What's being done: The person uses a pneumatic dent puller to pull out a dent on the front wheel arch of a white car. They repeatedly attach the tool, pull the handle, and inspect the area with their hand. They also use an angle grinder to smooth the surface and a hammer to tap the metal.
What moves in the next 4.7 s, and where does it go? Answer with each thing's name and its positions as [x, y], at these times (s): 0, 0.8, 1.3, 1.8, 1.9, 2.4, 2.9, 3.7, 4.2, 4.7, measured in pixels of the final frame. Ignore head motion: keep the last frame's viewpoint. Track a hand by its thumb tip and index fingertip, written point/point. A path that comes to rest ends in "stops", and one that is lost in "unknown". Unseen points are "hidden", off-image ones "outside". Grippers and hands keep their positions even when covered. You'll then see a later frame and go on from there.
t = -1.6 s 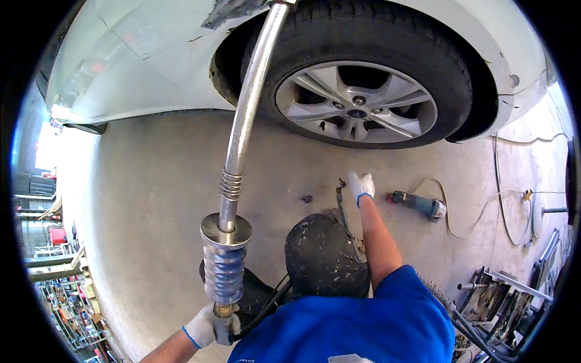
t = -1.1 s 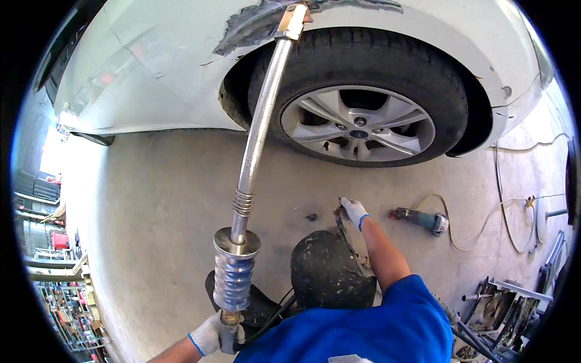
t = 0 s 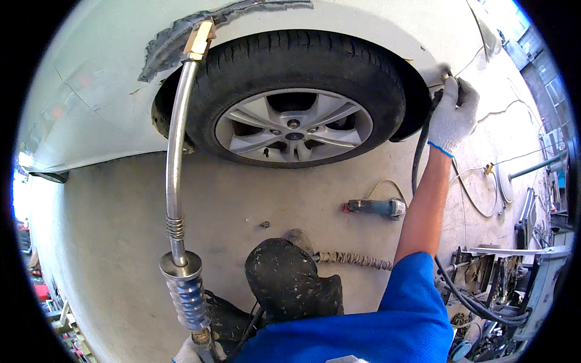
slide-hammer dent puller: [177, 243] [215, 233] [209, 230] [210, 193] [213, 213] [216, 257] [206, 228] [209, 227] stops
left hand: [204, 326]/[215, 334] [206, 321]/[222, 332] [207, 315]/[222, 326] [212, 319]/[226, 324] [214, 321]/[227, 325] [217, 333]/[231, 326] [216, 325]/[232, 322] stops
right hand: [452, 80]/[457, 82] [448, 78]/[451, 83] [190, 273]/[174, 239] [161, 190]/[162, 198] [170, 256]/[172, 259] [176, 113]/[165, 101] [194, 33]/[190, 40] [198, 29]/[190, 36] [199, 27]/[194, 37] [201, 26]/[195, 36]

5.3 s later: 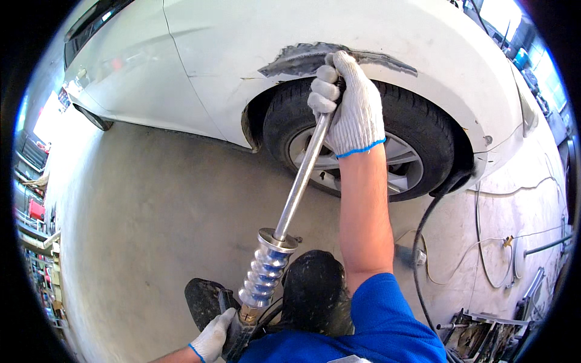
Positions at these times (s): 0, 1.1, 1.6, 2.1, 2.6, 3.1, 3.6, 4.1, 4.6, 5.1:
slide-hammer dent puller: [288, 215] [264, 239] [281, 255] [264, 272] [260, 284] [286, 240] [303, 233] [300, 228] stops
left hand: [230, 311]/[245, 310] [218, 306]/[229, 310] [228, 268]/[222, 269] [227, 276]/[223, 277] [227, 278]/[222, 278] [235, 267]/[229, 269] [238, 251]/[231, 245] [259, 247]/[259, 234] [263, 248]/[261, 237] [264, 249]/[261, 238]
right hand: [339, 56]/[327, 62] [223, 263]/[224, 256] [295, 236]/[288, 233] [277, 256]/[269, 254] [265, 283]/[255, 282] [317, 207]/[317, 207] [317, 276]/[317, 275] [353, 309]/[351, 307] [385, 333]/[369, 333] outside/[406, 351]

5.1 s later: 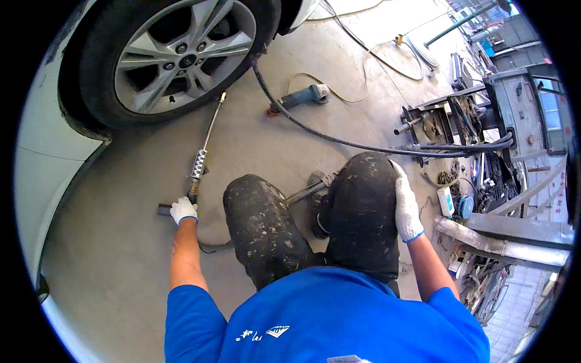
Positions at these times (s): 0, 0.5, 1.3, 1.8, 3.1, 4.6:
slide-hammer dent puller: [202, 156] [199, 155] [198, 158] [200, 158] [216, 162] [283, 162]
left hand: [196, 207]/[185, 202] [193, 206]/[183, 202] [193, 207]/[183, 203] [197, 161]/[186, 155] [228, 150]/[220, 159] [270, 184]/[260, 190]
right hand: [399, 176]/[391, 161] [405, 168]/[392, 164] [389, 155]/[381, 158] [322, 176]/[321, 175] [335, 179]/[333, 180] [326, 128]/[318, 122]

